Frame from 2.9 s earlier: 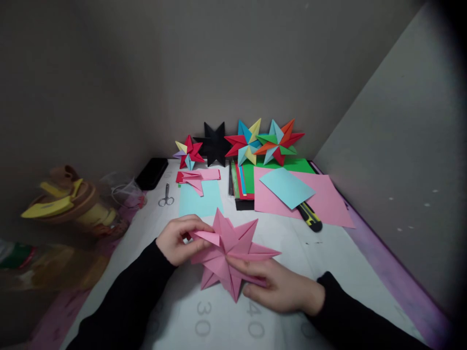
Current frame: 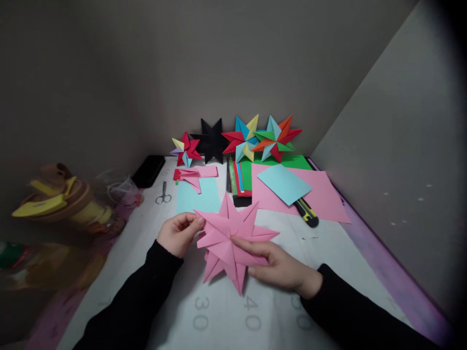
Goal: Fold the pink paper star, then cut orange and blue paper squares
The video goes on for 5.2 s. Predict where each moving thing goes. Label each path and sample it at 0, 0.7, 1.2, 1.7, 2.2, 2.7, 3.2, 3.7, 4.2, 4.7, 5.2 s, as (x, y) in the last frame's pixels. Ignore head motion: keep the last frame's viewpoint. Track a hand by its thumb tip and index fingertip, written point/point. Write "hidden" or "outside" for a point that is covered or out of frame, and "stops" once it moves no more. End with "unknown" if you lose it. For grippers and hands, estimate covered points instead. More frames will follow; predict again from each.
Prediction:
pink origami star: (233, 241) (233, 241) (233, 238) (226, 239) (221, 257) (228, 254) (235, 233) (237, 231) (237, 228) (244, 222) (242, 225)
folded pink paper piece: (190, 178) (190, 178) (190, 178) (190, 178) (190, 178) (190, 178) (190, 178) (192, 179) (194, 179) (207, 198) (225, 234)
left hand: (206, 219)/(202, 225) (208, 219)/(203, 227) (209, 224)/(203, 209) (218, 232)/(214, 223) (217, 247)/(219, 236) (220, 243)/(216, 232) (185, 200)/(181, 202) (194, 164)/(192, 161) (190, 169)/(189, 167) (191, 195)/(191, 197) (205, 220)/(204, 220)
right hand: (246, 274)/(231, 239) (247, 273)/(231, 241) (245, 267)/(233, 235) (262, 268)/(239, 235) (270, 271)/(233, 257) (254, 280)/(228, 249) (251, 251)/(238, 226) (253, 255)/(237, 224) (253, 252)/(237, 222) (257, 246)/(245, 217) (256, 255)/(238, 224)

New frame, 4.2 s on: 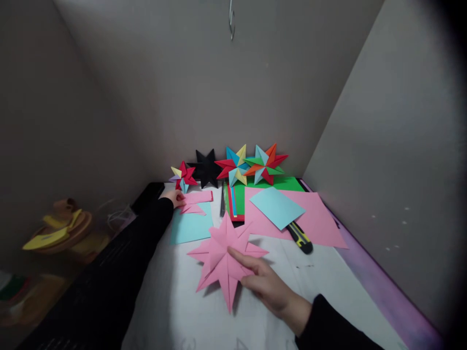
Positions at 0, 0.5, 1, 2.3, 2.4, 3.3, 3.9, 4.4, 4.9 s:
pink origami star: (227, 258) (233, 250) (232, 254) (229, 259) (227, 261) (223, 270) stops
folded pink paper piece: (191, 205) (192, 228) (209, 265) (197, 264) (197, 264) (205, 268) stops
left hand: (187, 195)/(187, 193) (180, 225)/(181, 226) (194, 249)/(195, 249) (185, 245)/(185, 245) (185, 246)/(185, 244) (194, 246)/(190, 245) (202, 248)/(193, 253) (201, 249)/(198, 249) (202, 246)/(197, 248)
right hand: (242, 285)/(228, 250) (245, 277)/(234, 245) (245, 289)/(228, 253) (245, 293)/(227, 258) (244, 293)/(227, 260) (242, 300)/(222, 267) stops

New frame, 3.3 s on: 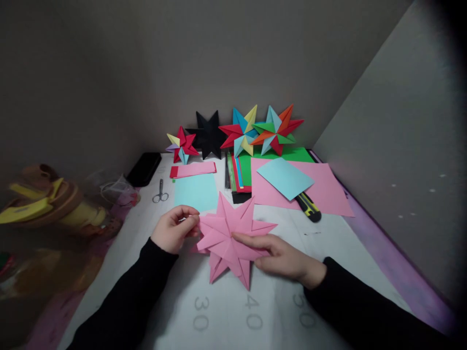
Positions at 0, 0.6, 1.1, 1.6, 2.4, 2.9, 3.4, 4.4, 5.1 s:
left hand: (201, 217)/(196, 216) (209, 218)/(200, 224) (210, 219)/(205, 220) (210, 217)/(204, 218) (205, 212)/(197, 214) (207, 213)/(194, 212) (207, 213)/(195, 212) (205, 214)/(195, 207) (209, 213)/(199, 207)

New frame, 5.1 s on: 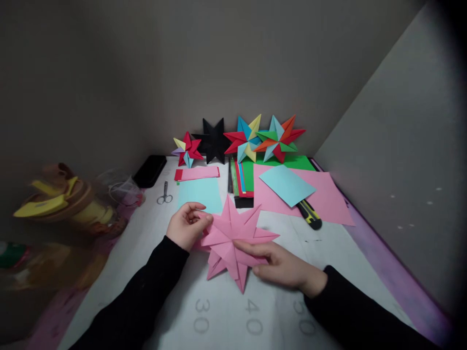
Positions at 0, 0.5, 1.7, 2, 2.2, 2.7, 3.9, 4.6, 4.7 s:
left hand: (213, 215)/(203, 209) (215, 217)/(205, 211) (225, 222)/(211, 207) (205, 216)/(201, 201) (208, 225)/(211, 219) (210, 224)/(212, 225) (213, 229)/(207, 228) (208, 223)/(208, 220) (209, 223)/(211, 223)

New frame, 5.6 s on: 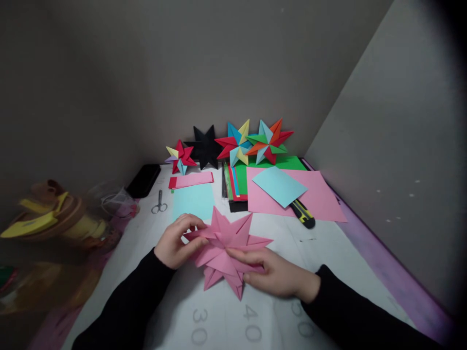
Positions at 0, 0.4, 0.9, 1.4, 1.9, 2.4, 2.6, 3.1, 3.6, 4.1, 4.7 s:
left hand: (206, 237)/(205, 231) (206, 234)/(210, 231) (206, 245)/(208, 241) (197, 240)/(208, 230) (197, 229)/(199, 235) (201, 235)/(201, 233) (201, 232)/(200, 234) (208, 226)/(201, 236) (203, 222)/(198, 227) (213, 236)/(207, 216) (216, 241)/(210, 221)
right hand: (243, 280)/(224, 251) (242, 278)/(224, 250) (244, 280)/(224, 251) (245, 275)/(227, 246) (244, 278)/(227, 246) (246, 278)/(225, 248) (246, 279)/(225, 250) (244, 282)/(227, 249) (246, 277)/(230, 244) (245, 269)/(230, 243) (246, 275)/(229, 250)

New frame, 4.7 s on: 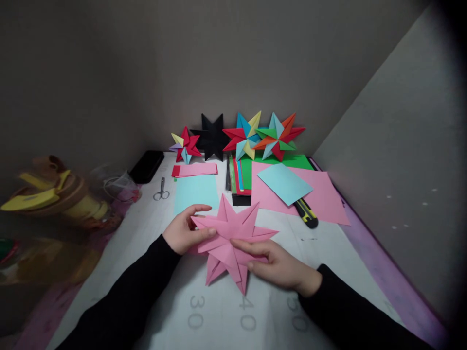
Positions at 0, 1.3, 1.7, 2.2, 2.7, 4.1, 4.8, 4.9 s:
pink origami star: (232, 241) (234, 228) (213, 211) (232, 234) (243, 235) (231, 220) stops
left hand: (219, 231)/(213, 211) (226, 230)/(230, 224) (205, 213)/(207, 209) (228, 235)/(236, 222) (217, 231)/(213, 234) (221, 230)/(220, 229) (224, 232)/(225, 233) (224, 232)/(225, 233)
right hand: (246, 267)/(230, 241) (247, 268)/(235, 230) (260, 239)/(257, 213) (253, 242)/(231, 224) (251, 253)/(234, 234) (260, 224)/(263, 213) (250, 233)/(251, 236) (252, 234)/(247, 234)

